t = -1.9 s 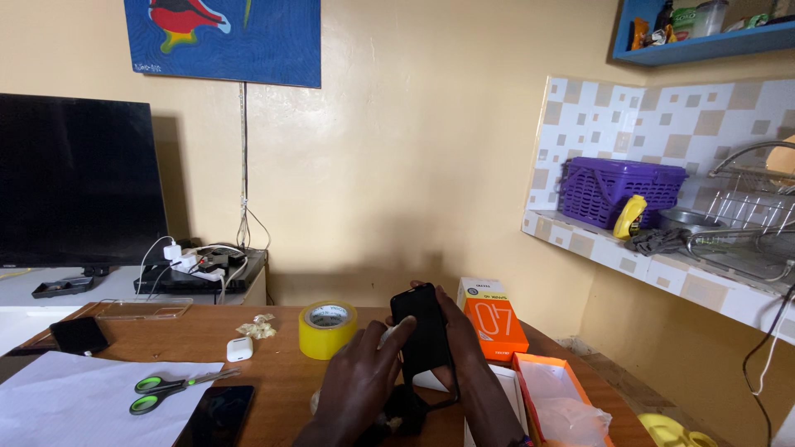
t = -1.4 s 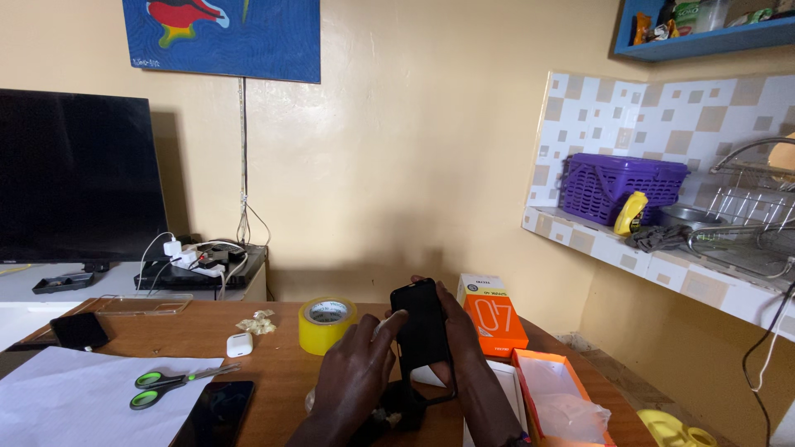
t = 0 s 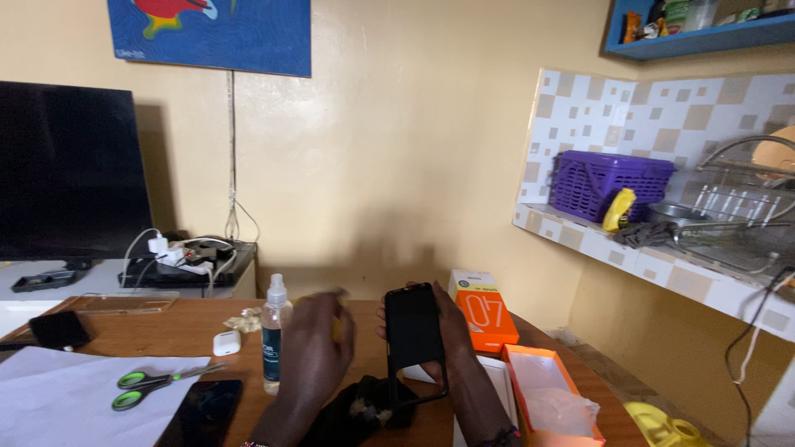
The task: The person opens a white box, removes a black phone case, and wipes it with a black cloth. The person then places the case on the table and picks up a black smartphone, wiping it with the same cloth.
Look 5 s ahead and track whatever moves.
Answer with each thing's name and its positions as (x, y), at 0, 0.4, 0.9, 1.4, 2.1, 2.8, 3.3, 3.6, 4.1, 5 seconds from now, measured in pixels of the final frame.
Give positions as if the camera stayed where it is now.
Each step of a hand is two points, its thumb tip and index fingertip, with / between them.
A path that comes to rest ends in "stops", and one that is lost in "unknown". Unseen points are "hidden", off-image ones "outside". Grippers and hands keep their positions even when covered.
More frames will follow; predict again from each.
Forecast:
black phone case: (414, 339) (421, 339) (392, 359) (385, 360) (375, 368) (381, 362) (383, 362) (384, 360) (381, 369) (394, 374)
black cloth: (366, 407) (377, 395) (351, 354) (335, 368) (371, 364) (335, 381) (340, 378) (342, 377) (338, 347) (348, 352)
left hand: (347, 315)/(344, 296) (384, 376)/(384, 369) (361, 316)/(354, 313) (356, 320)/(345, 318) (357, 318)/(347, 292) (347, 325)/(344, 338) (348, 325)/(344, 318) (352, 324)/(341, 324) (348, 315)/(346, 305) (361, 326)/(362, 315)
right hand: (436, 281)/(408, 286) (443, 282)/(416, 288) (394, 291)/(370, 305) (387, 295)/(364, 312) (371, 309)/(352, 326) (375, 298)/(349, 305) (379, 296)/(352, 303) (384, 294)/(356, 299) (375, 303)/(344, 320) (381, 313)/(358, 341)

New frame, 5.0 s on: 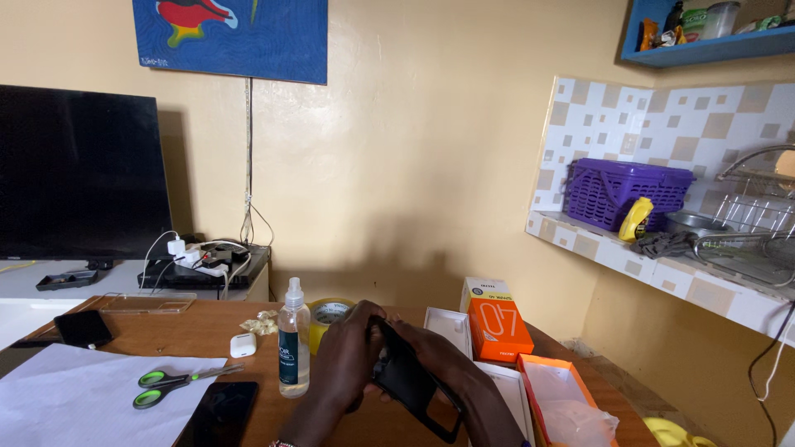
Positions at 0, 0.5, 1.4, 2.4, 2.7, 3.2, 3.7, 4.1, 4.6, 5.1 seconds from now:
black phone case: (409, 379) (413, 361) (401, 350) (398, 357) (402, 338) (402, 341) (412, 329) (404, 337) (417, 327) (391, 347)
black cloth: (374, 354) (378, 355) (370, 362) (365, 374) (394, 386) (385, 385) (379, 390) (370, 370) (397, 396) (368, 355)
left hand: (376, 330)/(377, 319) (378, 310)/(375, 314) (368, 325)/(372, 308) (392, 306)/(343, 298) (425, 343)/(356, 292) (409, 327)/(341, 293) (402, 319)/(363, 306) (386, 304)/(361, 313) (427, 336)/(380, 312) (378, 291)/(353, 298)
right hand: (396, 317)/(373, 345) (405, 298)/(379, 301) (409, 291)/(383, 286) (413, 288)/(367, 290) (438, 286)/(391, 277) (429, 289)/(390, 274) (431, 286)/(412, 263) (419, 290)/(395, 269) (441, 288)/(417, 264) (398, 300)/(373, 277)

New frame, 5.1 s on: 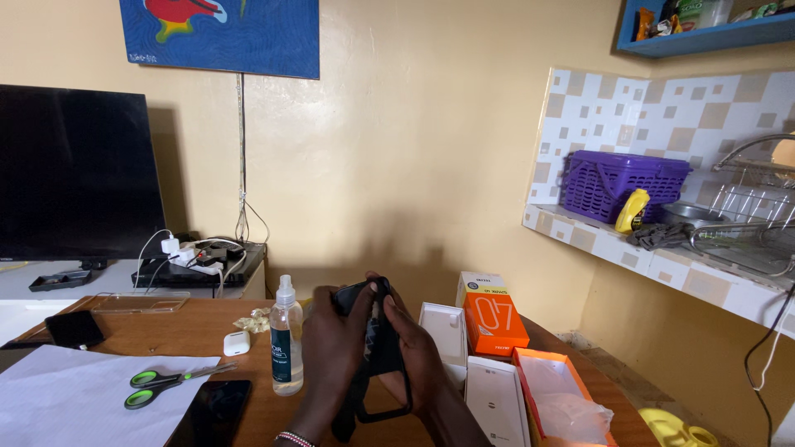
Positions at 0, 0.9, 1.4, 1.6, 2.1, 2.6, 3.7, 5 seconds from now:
black phone case: (384, 346) (379, 353) (397, 332) (395, 342) (384, 329) (390, 331) (382, 342) (405, 324)
black cloth: (360, 354) (360, 329) (357, 365) (342, 349) (365, 379) (366, 380) (349, 376) (394, 271)
left hand: (370, 290)/(345, 297) (355, 289)/(342, 300) (348, 293)/(335, 289) (323, 282)/(320, 285) (375, 297)/(377, 297) (381, 296)/(385, 298) (354, 288)/(349, 279) (421, 309)/(392, 262)
right hand: (390, 298)/(364, 275) (378, 302)/(356, 297) (396, 301)/(386, 274) (380, 336)/(380, 279) (384, 347)/(363, 296) (373, 346)/(367, 292) (392, 301)/(387, 283) (441, 293)/(384, 288)

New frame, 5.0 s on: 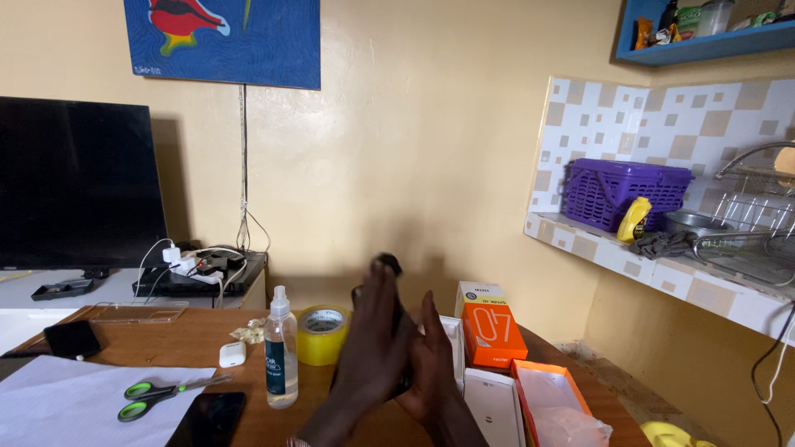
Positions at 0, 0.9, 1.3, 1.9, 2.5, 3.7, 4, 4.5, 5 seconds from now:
black phone case: (400, 333) (407, 327) (421, 324) (382, 343) (389, 339) (388, 313) (391, 313) (393, 316) (369, 339)
black cloth: (389, 279) (384, 263) (377, 252) (360, 344) (370, 273) (363, 348) (359, 354) (374, 380) (339, 373)
left hand: (415, 317)/(387, 270) (420, 300)/(385, 260) (416, 287)/(381, 252) (372, 279)/(373, 263) (385, 294)/(378, 259) (354, 293)/(351, 279) (366, 301)/(371, 282) (374, 302)/(378, 292) (355, 291)/(357, 285)
right hand: (436, 302)/(379, 296) (423, 311)/(400, 300) (440, 307)/(420, 294) (381, 343)/(375, 294) (373, 355)/(380, 289) (379, 336)/(374, 294) (382, 328)/(370, 299) (384, 326)/(369, 307) (367, 341)/(359, 302)

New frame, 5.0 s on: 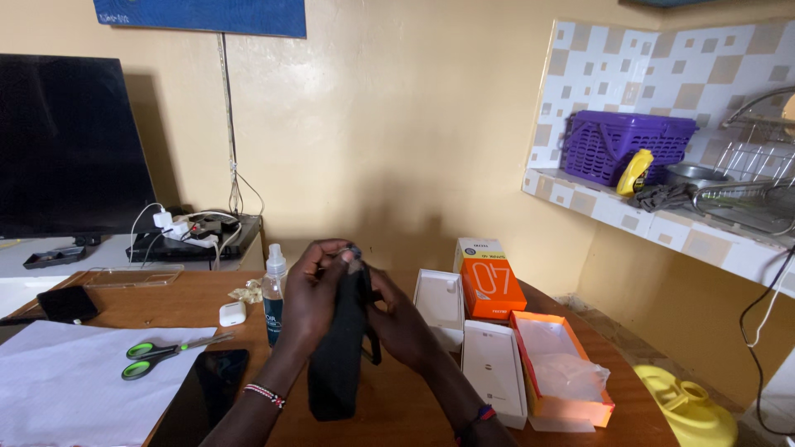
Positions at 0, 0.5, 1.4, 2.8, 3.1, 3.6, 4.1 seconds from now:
black phone case: (369, 308) (384, 315) (371, 291) (398, 270) (406, 240) hidden hidden
black cloth: (339, 341) (350, 350) (338, 326) (385, 350) (393, 362) (410, 367) (393, 275)
left hand: (352, 260)/(354, 254) (369, 262)/(370, 256) (350, 256)/(344, 255) (402, 258)/(371, 211) (414, 267)/(397, 226) (432, 276)/(413, 233) (433, 302)/(426, 262)
right hand: (366, 310)/(357, 271) (359, 310)/(362, 264) (366, 293)/(361, 267) (390, 292)/(381, 258) (408, 275)/(404, 243) (431, 259)/(419, 238) (435, 269)/(417, 242)

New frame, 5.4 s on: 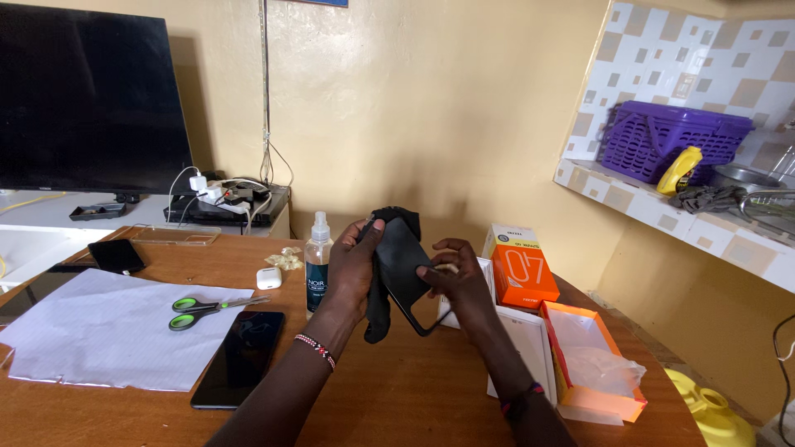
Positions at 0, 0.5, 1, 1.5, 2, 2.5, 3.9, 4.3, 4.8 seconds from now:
black phone case: (405, 273) (403, 269) (414, 264) (425, 264) (456, 253) (426, 259) (434, 255) (446, 240) (456, 237)
black cloth: (378, 288) (378, 281) (383, 285) (396, 291) (418, 314) (404, 310) (411, 304) (434, 303) (431, 301)
left hand: (379, 222)/(386, 224) (360, 217)/(391, 225) (391, 228)/(406, 221) (405, 241)/(408, 229) (420, 261)/(428, 249) (407, 252)/(410, 248) (396, 267)/(392, 254) (414, 272)/(412, 257) (405, 258)/(404, 248)
right hand: (422, 272)/(433, 251) (382, 286)/(404, 234) (410, 265)/(425, 230) (424, 261)/(438, 251) (453, 246)/(463, 248) (419, 268)/(424, 245) (478, 243)/(497, 236) (452, 249)/(459, 239) (457, 250)/(463, 237)

